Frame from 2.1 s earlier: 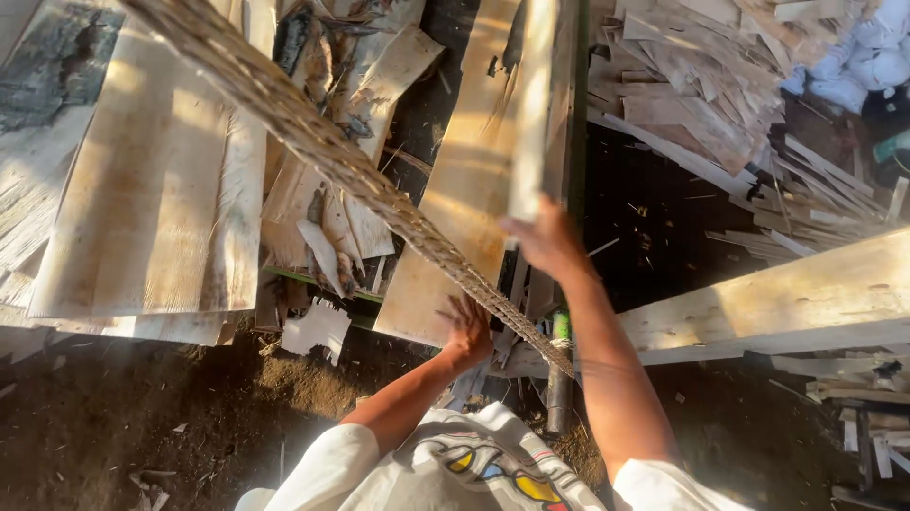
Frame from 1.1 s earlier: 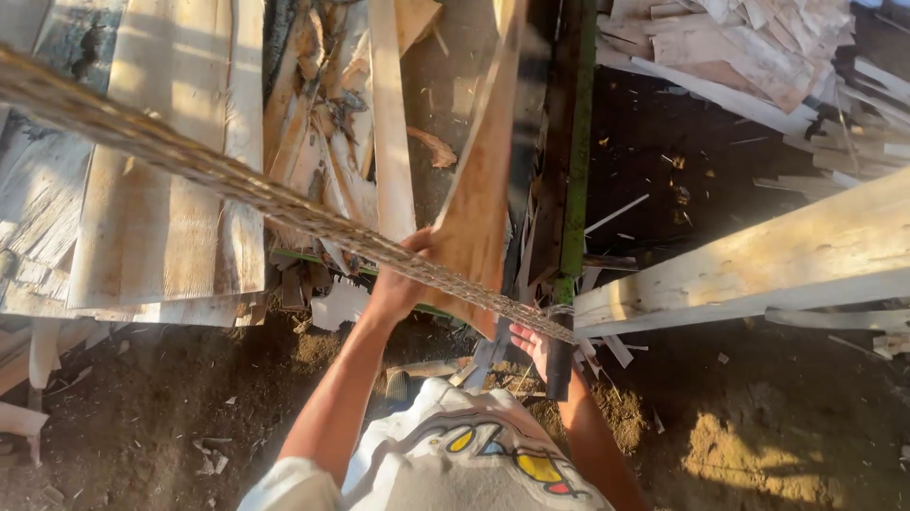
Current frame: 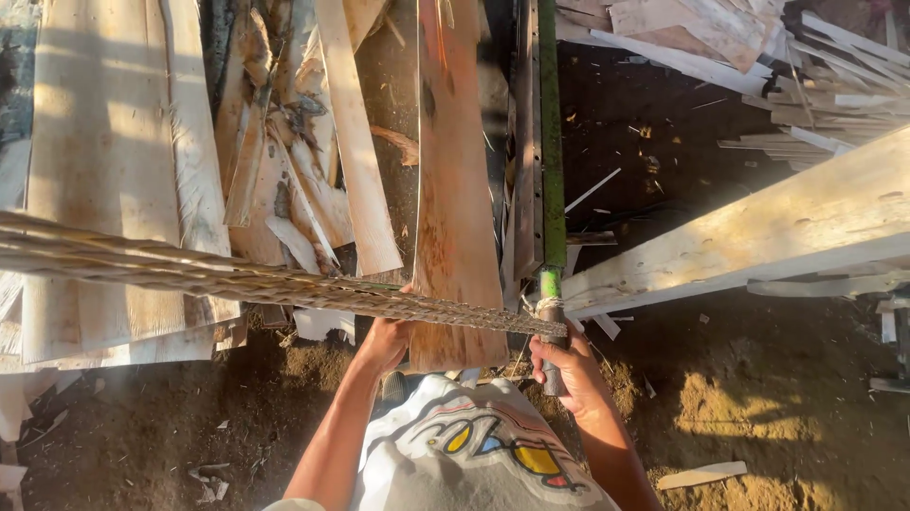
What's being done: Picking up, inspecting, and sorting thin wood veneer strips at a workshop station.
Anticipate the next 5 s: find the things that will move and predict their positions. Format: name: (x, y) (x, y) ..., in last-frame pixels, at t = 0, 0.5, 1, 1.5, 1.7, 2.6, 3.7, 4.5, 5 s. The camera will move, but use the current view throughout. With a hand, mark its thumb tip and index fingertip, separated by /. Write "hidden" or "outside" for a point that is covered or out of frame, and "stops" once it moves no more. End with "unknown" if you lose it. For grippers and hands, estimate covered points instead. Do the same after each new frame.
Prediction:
wide veneer sheet: (455, 177) (461, 184) (462, 190) (462, 199) (457, 194) (431, 174) (430, 190) (461, 194) (467, 179)
green cutter blade lever with metal handle: (552, 163) (555, 168) (556, 168) (553, 168) (550, 169) (551, 161) (557, 160) (542, 156) (523, 133)
left hand: (421, 312)/(419, 290) (415, 318)/(413, 309) (412, 320)/(403, 294) (414, 327)/(406, 303) (407, 309)/(407, 303) (369, 276)/(365, 252) (372, 329)/(364, 303) (423, 341)/(424, 333) (433, 351)/(429, 332)
right hand: (536, 345)/(541, 323) (536, 343)/(542, 318) (538, 341)/(541, 320) (539, 343)/(541, 318) (539, 342)/(542, 316) (540, 341)/(543, 312) (545, 341)/(547, 312) (544, 335)/(546, 310) (542, 327)/(542, 300)

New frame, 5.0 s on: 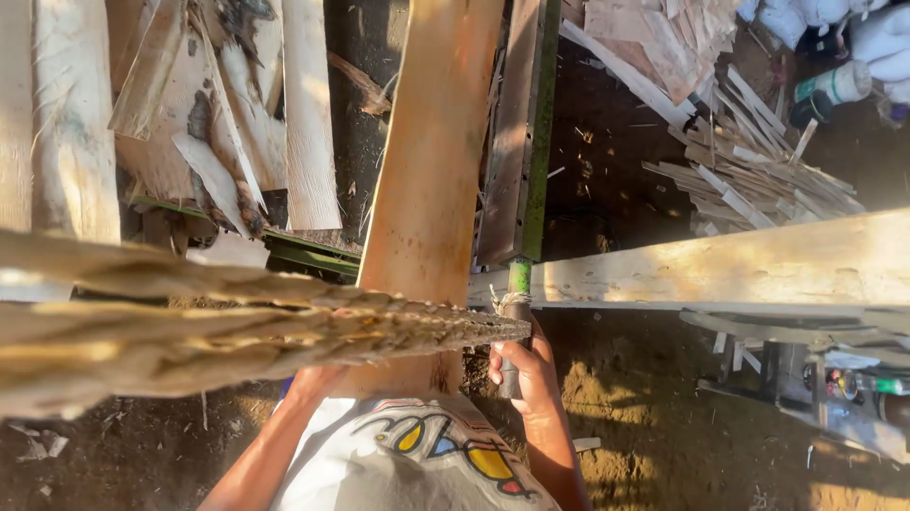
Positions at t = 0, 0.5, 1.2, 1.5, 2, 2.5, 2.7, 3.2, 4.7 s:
wide veneer sheet: (434, 163) (439, 138) (433, 163) (440, 160) (442, 164) (442, 158) (437, 158) (439, 164) (434, 93)
green cutter blade lever with metal handle: (540, 142) (541, 143) (536, 147) (539, 152) (535, 154) (535, 151) (516, 158) (516, 173) (498, 166)
left hand: (361, 340)/(361, 319) (358, 334)/(356, 314) (368, 309)/(371, 288) (381, 300)/(384, 280) (384, 290)/(385, 271) (384, 287)/(383, 266) (384, 284)/(383, 264) (390, 273)/(391, 256) (368, 219)/(366, 208)
right hand: (501, 344)/(503, 314) (497, 336)/(499, 308) (499, 337)/(503, 304) (502, 342)/(508, 305) (497, 343)/(503, 307) (491, 338)/(495, 313) (464, 339)/(471, 320) (463, 350)/(472, 337) (430, 358)/(456, 328)

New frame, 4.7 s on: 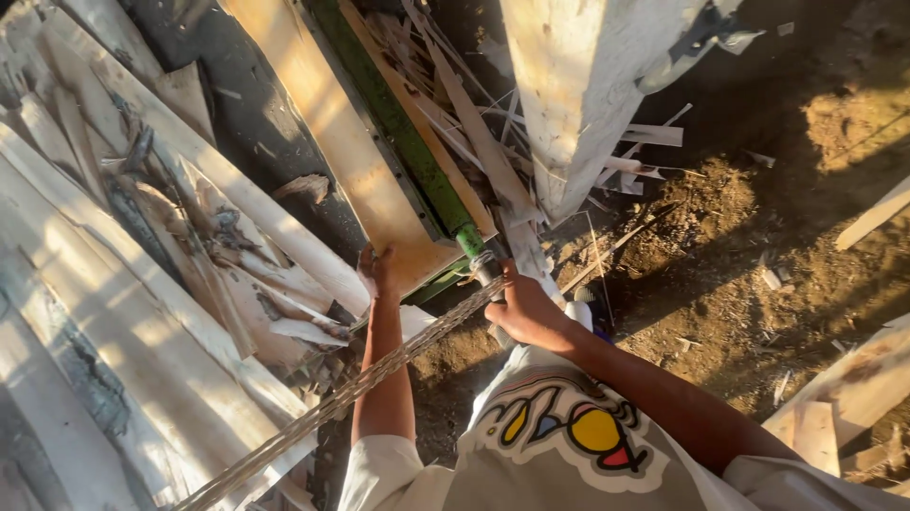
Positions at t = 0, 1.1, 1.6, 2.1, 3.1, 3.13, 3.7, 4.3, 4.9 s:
wide veneer sheet: (327, 121) (378, 161) (395, 178) (400, 180) (376, 193) (378, 192) (347, 180) (291, 213) (201, 365)
narrow veneer strip with dark knot: (419, 121) (419, 121) (419, 121) (419, 121) (419, 121) (419, 121) (409, 97) (398, 110) (383, 128)
green cutter blade lever with metal handle: (398, 121) (414, 145) (381, 163) (431, 160) (323, 209) stops
left hand: (391, 244)/(385, 238) (414, 237)/(400, 232) (411, 230)/(397, 223) (416, 233)/(401, 225) (394, 292)/(394, 292) (394, 291)/(394, 290) (375, 286)/(373, 283) (319, 314)/(315, 310) (354, 329)/(325, 319)
right hand: (495, 309)/(502, 265) (521, 293)/(525, 276) (511, 280)/(516, 256) (534, 282)/(537, 257) (530, 237)/(527, 238) (529, 237)/(526, 239) (510, 202)/(510, 210) (505, 183)/(506, 195) (482, 147)/(478, 140)

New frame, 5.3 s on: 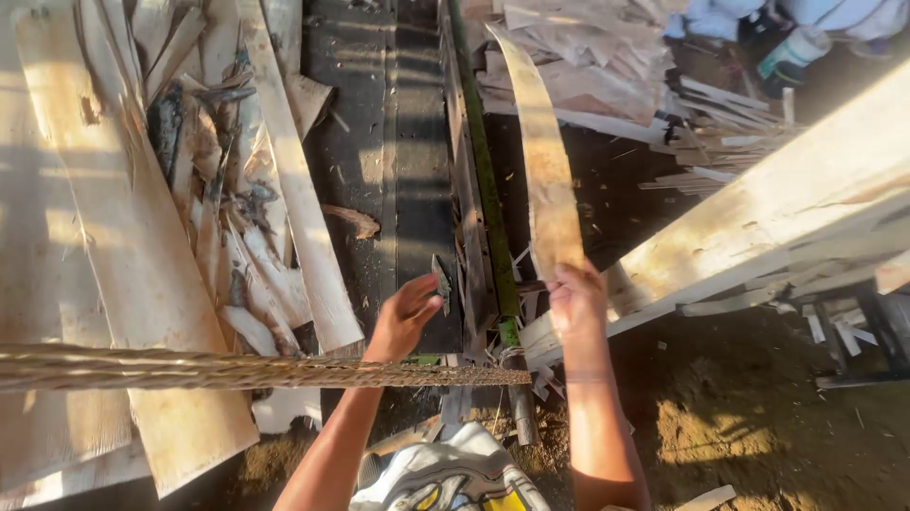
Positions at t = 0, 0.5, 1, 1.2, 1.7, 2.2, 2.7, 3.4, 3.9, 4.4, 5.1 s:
narrow pale veneer strip: (294, 177) (294, 177) (294, 177) (294, 177) (294, 177) (294, 177) (315, 198) (352, 226) (344, 221) (358, 239) (367, 259)
narrow veneer strip with dark knot: (545, 156) (423, 195) (405, 224) (413, 249) (414, 258) (390, 222) (393, 221) (345, 245) (300, 256) (293, 262) (284, 251)
small pointed knife: (441, 281) (441, 281) (441, 281) (441, 281) (441, 281) (441, 281) (441, 281) (441, 281) (441, 281) (441, 281) (479, 262)
left hand: (438, 301)/(434, 276) (436, 306)/(439, 303) (422, 341)/(427, 342) (424, 332)/(433, 334) (445, 351)/(440, 336) (432, 343)/(430, 336) (368, 309)/(327, 301) (384, 340)/(386, 331) (346, 326)/(374, 317) (354, 341)/(360, 338) (403, 348)/(388, 355)
right hand: (560, 266)/(564, 255) (499, 318)/(501, 299) (506, 370)/(504, 361) (476, 365)/(468, 363) (450, 361)/(450, 354) (441, 364)/(437, 361) (451, 363)/(445, 352) (405, 357)/(409, 335) (398, 340)/(412, 321) (436, 295)/(451, 277) (491, 280)/(496, 277)

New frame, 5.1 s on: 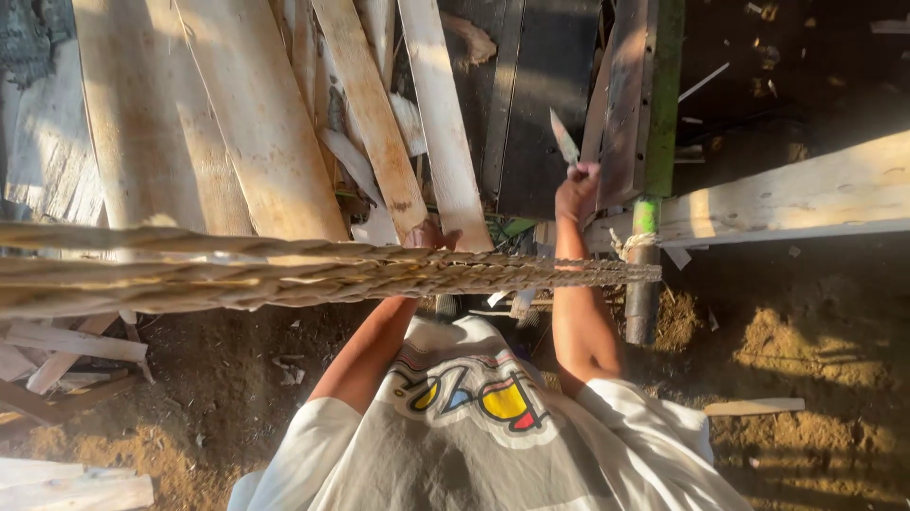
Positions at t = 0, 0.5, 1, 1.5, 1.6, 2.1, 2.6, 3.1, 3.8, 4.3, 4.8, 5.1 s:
narrow pale veneer strip: (441, 114) (440, 86) (506, 66) (527, 97) (531, 88) (537, 57) (551, 53) (556, 64) (557, 82) (551, 85) (550, 79) (529, 75)
green cutter blade lever with metal handle: (663, 99) (663, 99) (663, 99) (663, 99) (663, 99) (635, 86) (615, 78) (613, 85) (634, 85) (600, 101) (604, 99) (606, 81)
left hand: (462, 225)/(445, 228) (468, 212)/(462, 187) (495, 219)/(496, 184) (505, 224)/(503, 194) (507, 226)/(502, 188) (516, 198)/(504, 150) (527, 177)/(519, 131) (529, 169)/(524, 122) (527, 161)/(531, 117) (529, 162)/(521, 124) (526, 170)/(520, 131) (495, 221)/(495, 198)
right hand: (575, 166)/(581, 165) (528, 255)/(516, 246) (512, 251)/(505, 244) (539, 235)/(533, 226) (555, 238)/(565, 220) (568, 287)/(595, 242) (558, 281)/(583, 243) (560, 281)/(587, 243) (586, 280)/(607, 249) (562, 279)/(583, 251) (563, 277)/(591, 253) (571, 286)/(597, 257)

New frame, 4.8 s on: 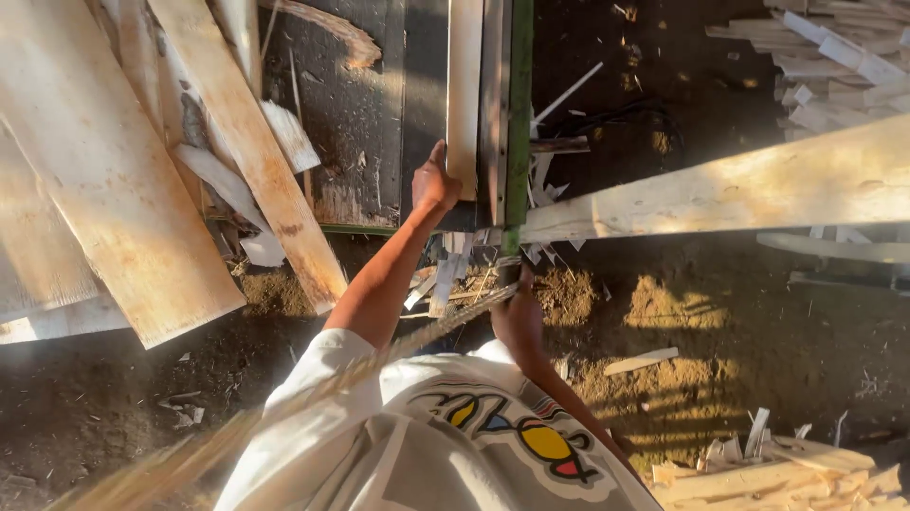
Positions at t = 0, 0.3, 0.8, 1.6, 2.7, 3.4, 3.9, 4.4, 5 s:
narrow pale veneer strip: (464, 85) (441, 84) (411, 76) (230, 112) (297, 97) (320, 124) (320, 102) (315, 95) hidden
narrow veneer strip with dark knot: (245, 135) (245, 135) (245, 135) (149, 143) (194, 203) (225, 225) (252, 179) (204, 220) outside
green cutter blade lever with metal handle: (519, 121) (520, 100) (498, 76) (500, 52) (449, 106) (449, 106) (449, 106) (449, 106) hidden
left hand: (449, 181)/(438, 140) (423, 238)/(420, 213) (414, 210)/(410, 205) (305, 240)/(289, 252) (359, 276)/(300, 252) (336, 268)/(328, 252) (346, 246)/(331, 230) (332, 187)/(340, 174) outside
right hand: (497, 291)/(521, 264) (505, 297)/(527, 266) (506, 284)/(523, 266) (518, 264)/(519, 248) (381, 307)/(367, 304) (398, 277)/(382, 274) (411, 287)/(409, 251) (430, 335)/(419, 316) (316, 323)/(315, 304)

